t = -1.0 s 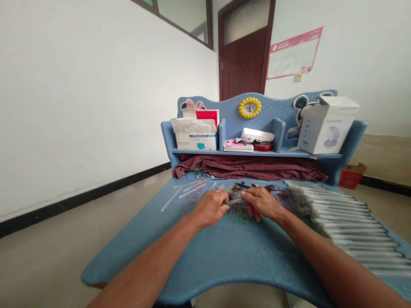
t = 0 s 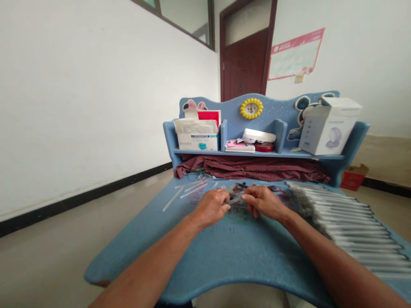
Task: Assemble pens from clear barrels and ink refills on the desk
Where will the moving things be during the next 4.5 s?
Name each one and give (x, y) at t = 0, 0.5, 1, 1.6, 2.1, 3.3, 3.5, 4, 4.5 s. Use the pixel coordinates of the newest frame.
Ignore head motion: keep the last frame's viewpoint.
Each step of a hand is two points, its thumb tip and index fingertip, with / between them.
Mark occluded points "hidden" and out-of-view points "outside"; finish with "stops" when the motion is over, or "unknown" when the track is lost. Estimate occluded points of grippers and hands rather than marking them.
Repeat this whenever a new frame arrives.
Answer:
left hand: (228, 208)/(227, 207) (227, 205)/(229, 206) (231, 211)/(228, 211) (230, 210)/(225, 212) (232, 211)/(227, 214) (234, 216)/(230, 217) stops
right hand: (241, 198)/(247, 204) (241, 194)/(250, 209) (242, 193)/(251, 207) (248, 184)/(246, 196) (247, 194)/(249, 200) (248, 200)/(247, 203) (248, 201)/(250, 205) (246, 200)/(258, 211) (247, 202)/(254, 209)

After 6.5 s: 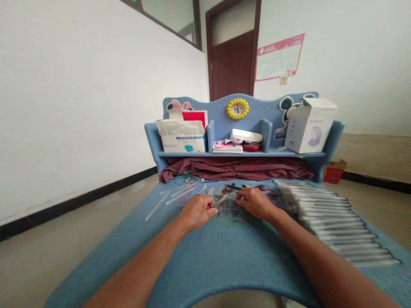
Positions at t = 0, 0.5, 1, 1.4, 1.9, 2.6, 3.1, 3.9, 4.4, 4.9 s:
thin black ink refill: hidden hidden hidden hidden (233, 192) (228, 196) (228, 195) (227, 195) (226, 197) (226, 199)
left hand: (216, 211)/(211, 214) (214, 208)/(211, 212) (212, 208)/(207, 211) (212, 208)/(207, 211) (214, 209)/(211, 211) (220, 212)/(215, 215) (220, 212)/(217, 214) (220, 212)/(216, 214) (220, 213)/(214, 216) (222, 216)/(219, 220)
right hand: (240, 201)/(238, 201) (255, 188)/(251, 187) (246, 185)/(244, 185) (246, 186)/(244, 183) (238, 196)/(238, 194) (237, 199)/(234, 195) (239, 195)/(235, 190) (236, 193)/(236, 191) (234, 196)/(235, 194) (234, 196)/(235, 196)

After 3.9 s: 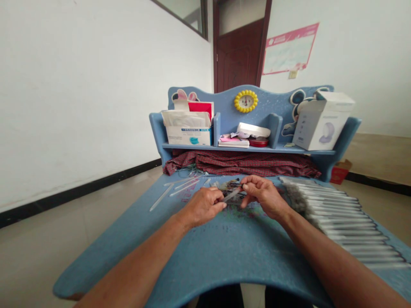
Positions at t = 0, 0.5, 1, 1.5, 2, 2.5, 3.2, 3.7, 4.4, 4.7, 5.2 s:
clear pen barrel: (228, 198) (227, 198) (228, 202) (227, 208) (228, 211) (228, 211) (229, 205) (229, 205) (229, 202) stops
left hand: (225, 206)/(220, 208) (225, 206)/(219, 209) (227, 209)/(224, 213) (228, 215)/(223, 218) (228, 219)/(225, 220) (228, 220)/(224, 222) (226, 214)/(222, 214) (226, 212)/(222, 214) (225, 210)/(221, 210) (227, 214)/(223, 215) (225, 208)/(221, 209)
right hand: (243, 187)/(243, 185) (241, 190)/(241, 188) (241, 190)/(241, 190) (243, 199)/(243, 197) (243, 200)/(247, 208) (240, 198)/(250, 209) (237, 192)/(248, 205) (240, 197)/(245, 201) (240, 188)/(247, 204) stops

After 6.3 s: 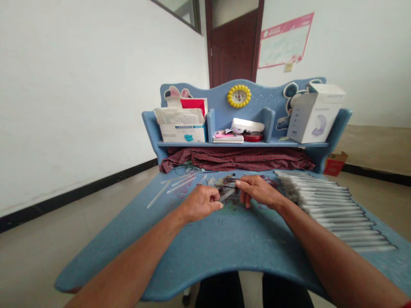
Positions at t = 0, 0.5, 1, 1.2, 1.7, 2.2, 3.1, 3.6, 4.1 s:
clear pen barrel: (223, 198) (223, 195) (224, 194) (221, 194) (221, 194) (221, 209) (225, 198) (227, 201) (224, 202)
left hand: (221, 206)/(216, 207) (218, 200)/(216, 201) (219, 199)/(217, 200) (219, 199)/(216, 197) (219, 200)/(216, 200) (226, 212)/(222, 215) (224, 206)/(219, 208) (224, 207)/(221, 211) (225, 208)/(221, 211)
right hand: (235, 183)/(239, 194) (233, 184)/(239, 196) (236, 183)/(238, 194) (241, 175)/(240, 191) (235, 184)/(233, 189) (231, 188)/(235, 198) (232, 185)/(237, 196) (233, 187)/(243, 199) (233, 186)/(238, 197)

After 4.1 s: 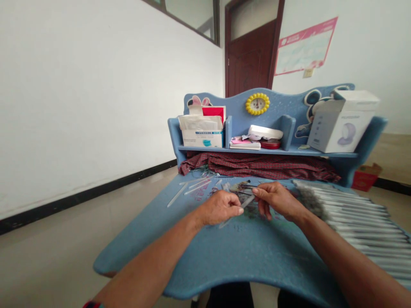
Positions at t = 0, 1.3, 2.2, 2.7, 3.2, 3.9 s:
clear pen barrel: (242, 206) (224, 200) (218, 196) (219, 195) (233, 203) (233, 206)
left hand: (243, 213)/(239, 215) (231, 202)/(226, 209) (224, 195)/(220, 202) (223, 197)/(221, 204) (235, 210)/(233, 214) (236, 210)/(234, 216)
right hand: (251, 190)/(257, 202) (251, 201)/(251, 202) (239, 195)/(236, 195) (240, 188)/(237, 188) (249, 191)/(247, 189) (249, 192)/(247, 191)

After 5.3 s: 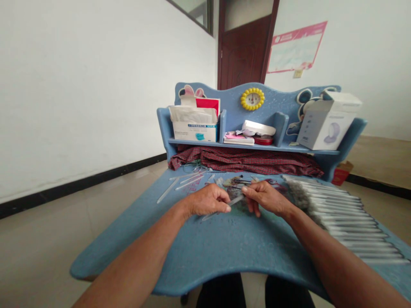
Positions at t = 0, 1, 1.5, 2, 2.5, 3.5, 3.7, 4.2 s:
clear pen barrel: (229, 204) (230, 204) (231, 204) (229, 205) (235, 202) (239, 189) (239, 188) (241, 185)
left hand: (230, 212)/(229, 213) (231, 213)/(230, 213) (231, 214)/(230, 214) (231, 215)/(228, 212) (235, 210)/(230, 209) (187, 183)/(188, 185) (191, 182)/(191, 184) (212, 178)/(212, 180)
right hand: (243, 189)/(250, 207) (243, 189)/(248, 202) (241, 193)/(250, 206) (241, 195)/(249, 206) (239, 193)/(241, 201) (250, 180)/(253, 185) (251, 178)/(253, 183) (252, 176)/(255, 181)

